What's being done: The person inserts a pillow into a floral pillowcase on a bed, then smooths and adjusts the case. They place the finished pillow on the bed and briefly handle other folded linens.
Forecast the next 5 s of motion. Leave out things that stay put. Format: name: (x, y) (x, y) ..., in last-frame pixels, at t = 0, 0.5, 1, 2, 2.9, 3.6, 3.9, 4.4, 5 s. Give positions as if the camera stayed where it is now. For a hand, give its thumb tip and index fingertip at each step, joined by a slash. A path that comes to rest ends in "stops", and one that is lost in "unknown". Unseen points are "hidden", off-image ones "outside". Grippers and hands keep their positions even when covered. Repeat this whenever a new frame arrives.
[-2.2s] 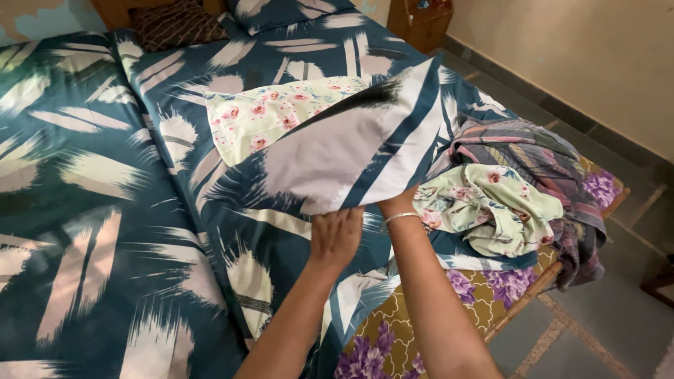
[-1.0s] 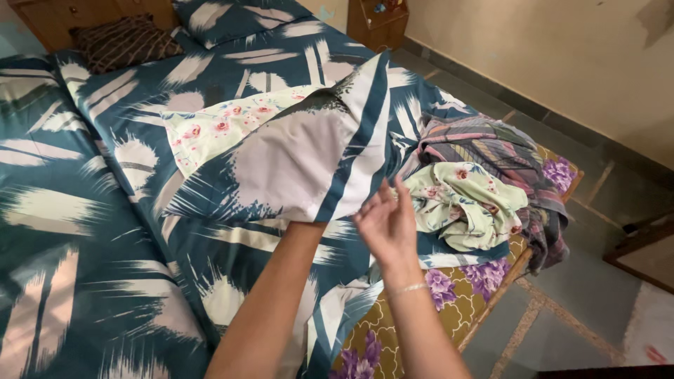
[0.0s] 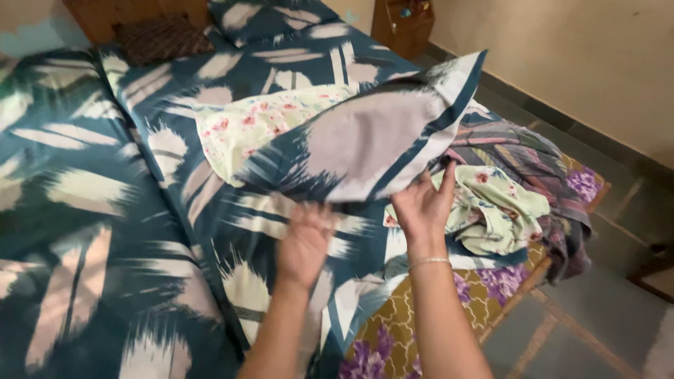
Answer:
teal patterned pillow: (363, 142) (360, 160) (374, 206) (374, 254) (377, 249) (376, 251) (381, 248) (386, 248) (389, 238)
left hand: (293, 207)/(307, 202) (277, 198)/(288, 183) (323, 226)/(331, 209) (299, 311)/(307, 328) (289, 306)/(293, 311) (310, 262)/(306, 265) (315, 262)/(311, 267) (402, 271)/(392, 229) (400, 271)/(399, 235)
right hand: (451, 164)/(414, 149) (432, 187)/(420, 174) (444, 206)/(425, 191) (464, 335)/(459, 356) (469, 353)/(470, 353) (453, 283)/(457, 288) (460, 294)/(465, 291) (462, 294)/(467, 294) (404, 253)/(417, 232)

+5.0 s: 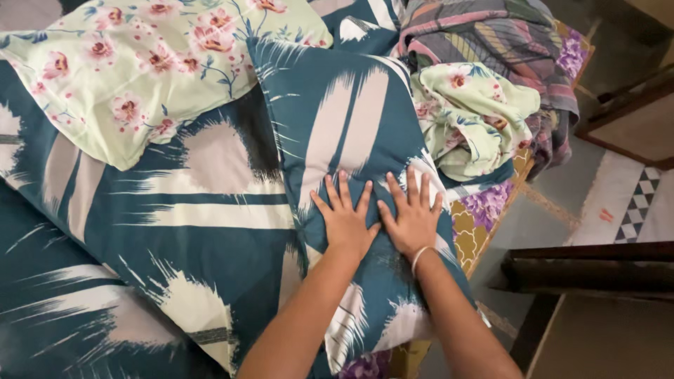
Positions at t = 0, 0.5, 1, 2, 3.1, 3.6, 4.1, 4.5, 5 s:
teal patterned pillow: (358, 189) (349, 208) (346, 223) outside outside hidden hidden hidden hidden
left hand: (378, 225)/(369, 182) (327, 220)/(280, 212) (311, 214)/(264, 205) outside unknown
right hand: (380, 206)/(390, 176) (407, 190)/(429, 188) (410, 211)/(391, 204) outside outside outside outside outside outside

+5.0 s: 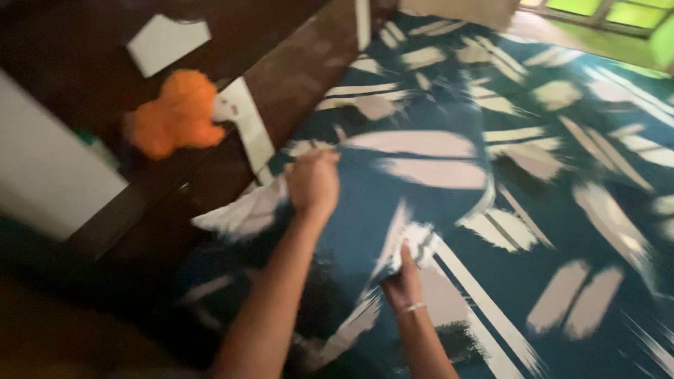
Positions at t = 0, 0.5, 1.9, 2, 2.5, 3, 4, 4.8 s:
teal patterned pillow: (369, 200) (296, 158) hidden hidden hidden hidden hidden hidden
left hand: (332, 156)/(331, 161) (271, 124)/(267, 120) outside outside outside outside outside outside
right hand: (405, 241)/(387, 236) (339, 185)/(359, 179) outside outside outside outside outside outside

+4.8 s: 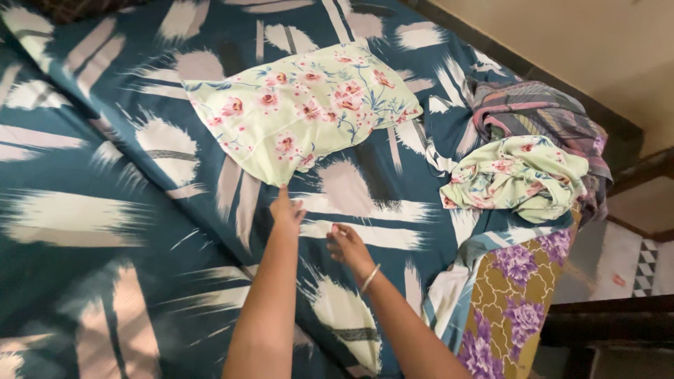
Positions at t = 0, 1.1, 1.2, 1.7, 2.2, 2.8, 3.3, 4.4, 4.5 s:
green floral pillowcase: (303, 107) (337, 130) (340, 140) (424, 219) (421, 222) (411, 216) (414, 224) (406, 193) (403, 189)
orange pillow: hidden hidden hidden (389, 315) (452, 298) (417, 305) (449, 313) (515, 276) (523, 273)
left hand: (283, 187)/(286, 195) (378, 244)/(370, 249) (396, 252)/(386, 258) (602, 319)/(584, 306) (398, 304)/(397, 290) (390, 280)/(369, 258) (381, 293)/(365, 259) (397, 231)/(407, 199) (392, 226)/(405, 199)
right hand: (337, 229)/(334, 228) (366, 217)/(348, 222) (379, 219)/(362, 223) (560, 240)/(538, 224) (549, 244)/(526, 235) (449, 300)/(457, 263) (412, 358)/(398, 311) (590, 291)/(589, 282) (604, 287)/(608, 280)

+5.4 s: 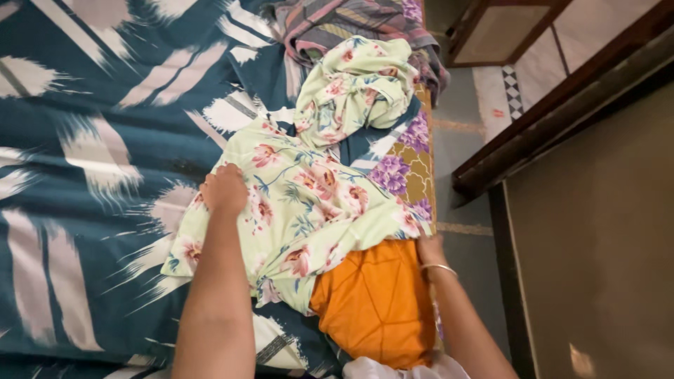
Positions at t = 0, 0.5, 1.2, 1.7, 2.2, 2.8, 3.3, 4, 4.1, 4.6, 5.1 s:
green floral pillowcase: (295, 205) (274, 197) (249, 212) (224, 204) (228, 204) (233, 224) (244, 217) (233, 211) (235, 207) (246, 220) (227, 226)
orange pillow: (374, 300) (413, 249) (365, 237) (359, 224) (365, 223) (348, 197) (353, 203) (385, 185) (384, 178) (360, 190) (360, 195)
left hand: (238, 172)/(235, 171) (75, 186)/(90, 191) (306, 153)/(302, 139) (354, 147)/(351, 135) (348, 136)/(346, 139) (204, 150)/(190, 145) (180, 197)/(173, 215) (72, 193)/(76, 187) (67, 195)/(77, 194) (202, 245)/(188, 267) (178, 266)/(179, 270)
right hand: (420, 223)/(428, 232) (456, 133)/(461, 144) (363, 153)/(370, 148) (371, 148)/(369, 143) (361, 165)/(375, 162) (402, 152)/(412, 144) (385, 197)/(407, 201) (438, 148)/(444, 139) (436, 143)/(442, 135) (348, 212)/(349, 192) (305, 269)/(307, 257)

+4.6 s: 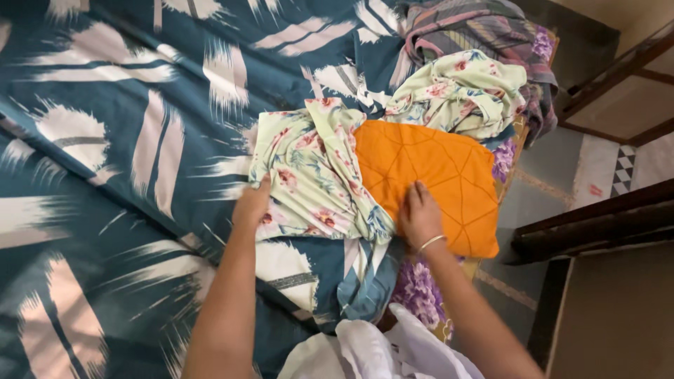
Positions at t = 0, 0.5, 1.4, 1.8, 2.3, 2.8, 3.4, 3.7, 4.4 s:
green floral pillowcase: (311, 174) (296, 168) (275, 169) (286, 168) (283, 156) (289, 170) (252, 70) (319, 73) (462, 178)
orange pillow: (423, 184) (421, 188) (401, 183) (403, 185) (402, 173) (381, 194) (377, 197) stops
left hand: (270, 177)/(250, 192) (247, 183)/(245, 188) (217, 194)/(196, 200) (269, 194)/(273, 206) (231, 151)/(234, 158) (279, 174)/(258, 142) outside (363, 11)/(373, 22) (421, 167)/(435, 175)
right hand: (402, 203)/(411, 186) (345, 232)/(351, 224) (370, 236)/(365, 207) (343, 207)/(336, 192) (378, 180)/(368, 170) (364, 241)/(352, 224) (365, 256)/(357, 245) (361, 195)/(391, 152) (490, 166)/(480, 157)

